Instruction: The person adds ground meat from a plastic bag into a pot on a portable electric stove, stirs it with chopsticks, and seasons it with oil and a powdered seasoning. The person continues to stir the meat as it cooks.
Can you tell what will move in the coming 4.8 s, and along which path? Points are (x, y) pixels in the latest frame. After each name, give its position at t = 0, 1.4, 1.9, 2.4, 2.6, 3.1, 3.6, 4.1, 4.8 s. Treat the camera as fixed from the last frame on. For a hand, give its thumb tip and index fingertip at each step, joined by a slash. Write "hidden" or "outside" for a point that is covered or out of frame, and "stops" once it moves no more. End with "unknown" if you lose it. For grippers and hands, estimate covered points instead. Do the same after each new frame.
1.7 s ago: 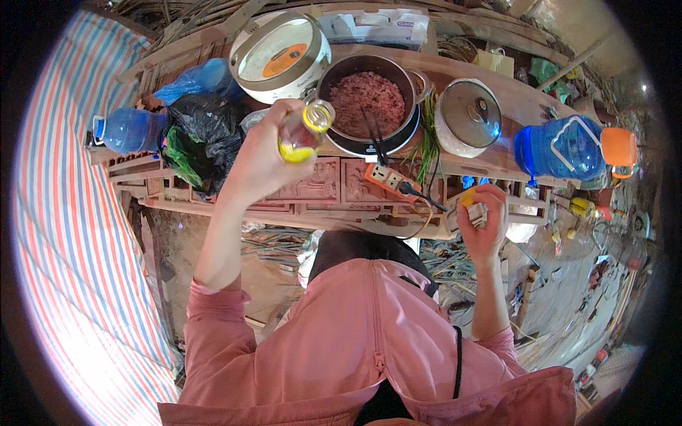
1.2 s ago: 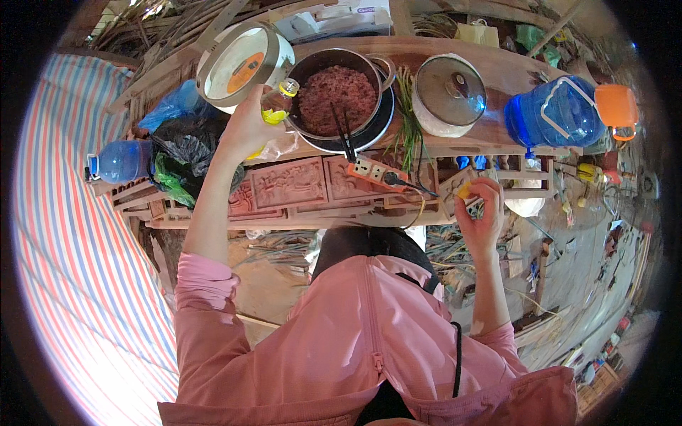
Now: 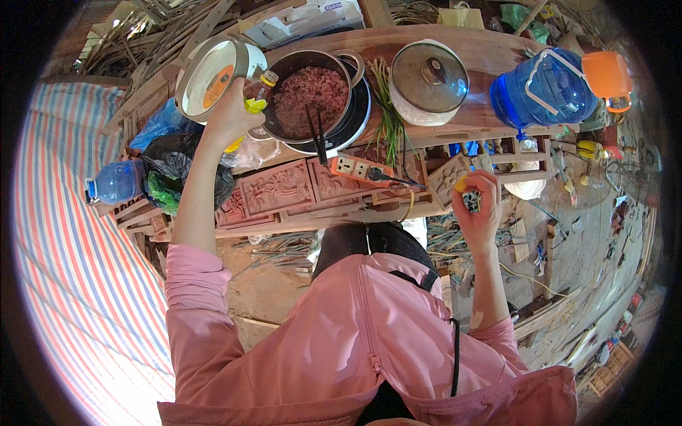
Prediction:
cooking oil bottle with yellow label: (252, 103) (250, 101) (250, 100) (241, 94) (243, 106) (240, 159) (229, 254) (211, 215) (194, 265)
yellow bottle cap: (460, 184) (458, 182) (457, 179) (412, 152) (316, 99) (216, 147) (186, 253) (167, 217) (150, 272)
left hand: (261, 116)/(248, 84) (257, 114)/(243, 81) (257, 113)/(245, 81) (254, 95)/(234, 68) (261, 112)/(239, 80) (258, 173)/(244, 126) (240, 274)/(273, 231) (225, 232)/(224, 180) (205, 288)/(226, 254)
right hand: (457, 193)/(468, 180) (455, 190)/(466, 177) (453, 189)/(465, 175) (409, 164)/(420, 141) (327, 113)/(323, 86) (236, 143)/(221, 139) (238, 255)/(225, 248) (191, 216)/(183, 200) (180, 266)/(171, 265)

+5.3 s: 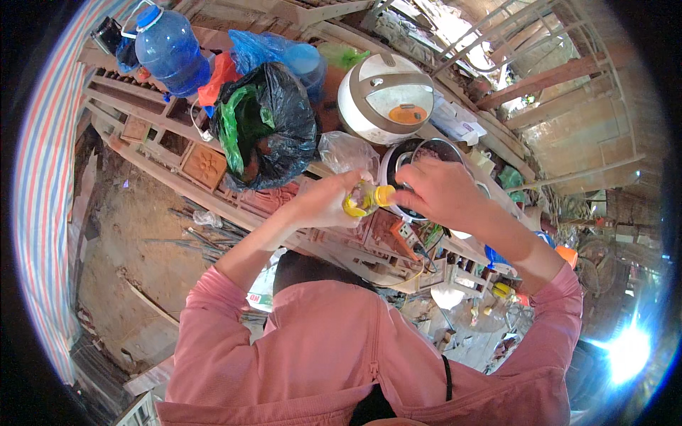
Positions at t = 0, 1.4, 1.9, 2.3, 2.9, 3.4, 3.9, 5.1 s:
cooking oil bottle with yellow label: (359, 200) (270, 172) (256, 115) (257, 114) stops
yellow bottle cap: (385, 196) (271, 153) (245, 97) stops
clear plastic seasoning jar: hidden hidden (284, 129) (284, 129) (279, 129) (308, 170) (356, 273) (437, 153)
green jar lid: hidden hidden (288, 123) (288, 123) (287, 124) (325, 170) (390, 286) (433, 128)
left hand: (357, 220)/(368, 182) (281, 180)/(260, 148) (265, 116)/(244, 98) (265, 114)/(247, 95) (259, 122)/(244, 96) (287, 165)/(302, 151) (368, 229)/(370, 250) (431, 125)/(418, 123)
right hand: (394, 201)/(407, 185) (307, 149)/(314, 139) (322, 155)/(323, 147) (311, 158)/(319, 154) (292, 142)/(291, 110) (305, 186)/(337, 151) (382, 300)/(373, 264) (480, 246)/(483, 241)

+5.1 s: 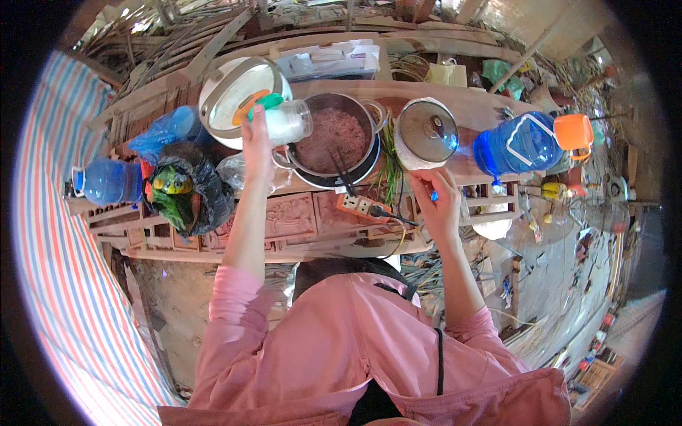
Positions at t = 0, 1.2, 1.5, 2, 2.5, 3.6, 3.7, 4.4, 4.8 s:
clear plastic seasoning jar: (286, 122) (289, 107) (283, 112) (275, 120) (297, 169) (250, 192) (251, 192) (257, 177) (257, 177)
green jar lid: (265, 104) (265, 93) (259, 101) (250, 109) (313, 151) (252, 183) (251, 182) (255, 172) (255, 172)
pair of black chopsticks: (342, 170) (342, 170) (342, 170) (342, 170) (342, 170) (342, 170) (342, 170) (358, 134) (335, 165)
left hand: (257, 105)/(263, 106) (259, 89)/(257, 94) (253, 95)/(251, 102) (241, 107)/(246, 110) (273, 154)/(309, 151) (271, 206)/(257, 189) (270, 203)/(257, 187) (285, 156)/(289, 158) (283, 156)/(289, 163)
right hand: (415, 182)/(416, 175) (450, 198)/(452, 190) (451, 198)/(453, 191) (446, 198)/(447, 190) (349, 151)/(338, 136) (257, 195)/(246, 172) (263, 199)/(253, 176) (351, 127)/(355, 125) (338, 163)/(338, 158)

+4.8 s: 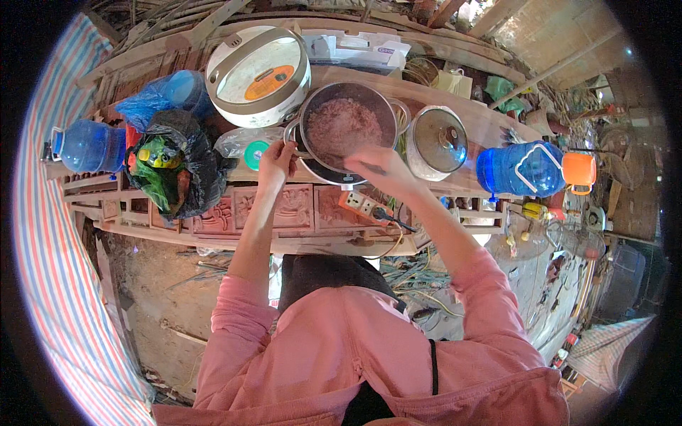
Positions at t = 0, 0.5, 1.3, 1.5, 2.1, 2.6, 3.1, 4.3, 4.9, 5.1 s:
pair of black chopsticks: (357, 163) (371, 139) (370, 140) (353, 137) (401, 130) (377, 116) (393, 124) (398, 120) (390, 122) (364, 128)
right hand: (356, 160)/(356, 154) (368, 137)/(373, 136) (360, 140)/(365, 139) (355, 145)/(358, 142) (385, 122)/(388, 127) (367, 123)/(372, 123) (386, 123)/(392, 126) (388, 119)/(391, 125) (378, 110)/(384, 117) (364, 127)/(369, 132)

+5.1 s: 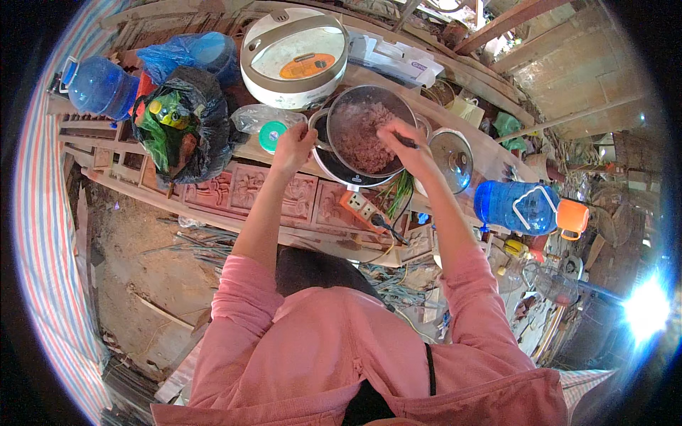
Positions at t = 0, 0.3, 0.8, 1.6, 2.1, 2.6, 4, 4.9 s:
pair of black chopsticks: (389, 134) (398, 116) (409, 153) (420, 140) (414, 138) (420, 142) (409, 138) (385, 140)
right hand: (387, 134)/(389, 139) (400, 122)/(405, 127) (402, 136)/(404, 144) (408, 135)/(409, 139) (404, 141)/(405, 141) (411, 144)/(415, 149) (399, 121)/(400, 128) (381, 131)/(385, 139)

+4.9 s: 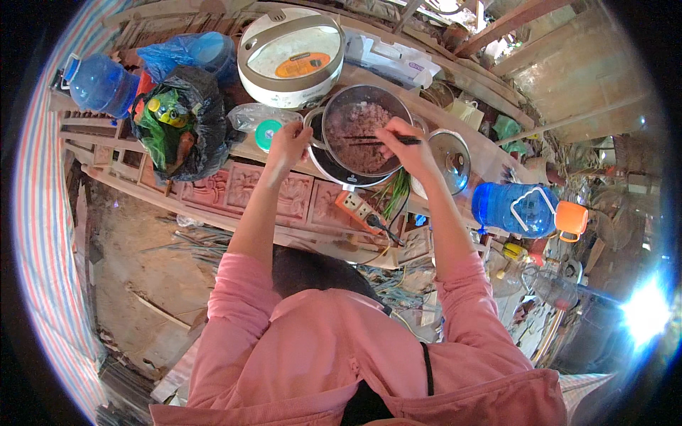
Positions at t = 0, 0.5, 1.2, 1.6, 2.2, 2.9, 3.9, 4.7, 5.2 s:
pair of black chopsticks: (380, 140) (373, 157) (388, 124) (394, 127) (374, 145) (403, 87) (383, 157) (390, 144) (400, 138)
right hand: (376, 131)/(381, 138) (375, 143)/(379, 149) (381, 133)/(385, 135) (381, 124)/(387, 130) (370, 138)/(375, 143) (398, 85)/(409, 91) (381, 151)/(387, 158) (390, 147)/(394, 153) (390, 125)/(394, 131)

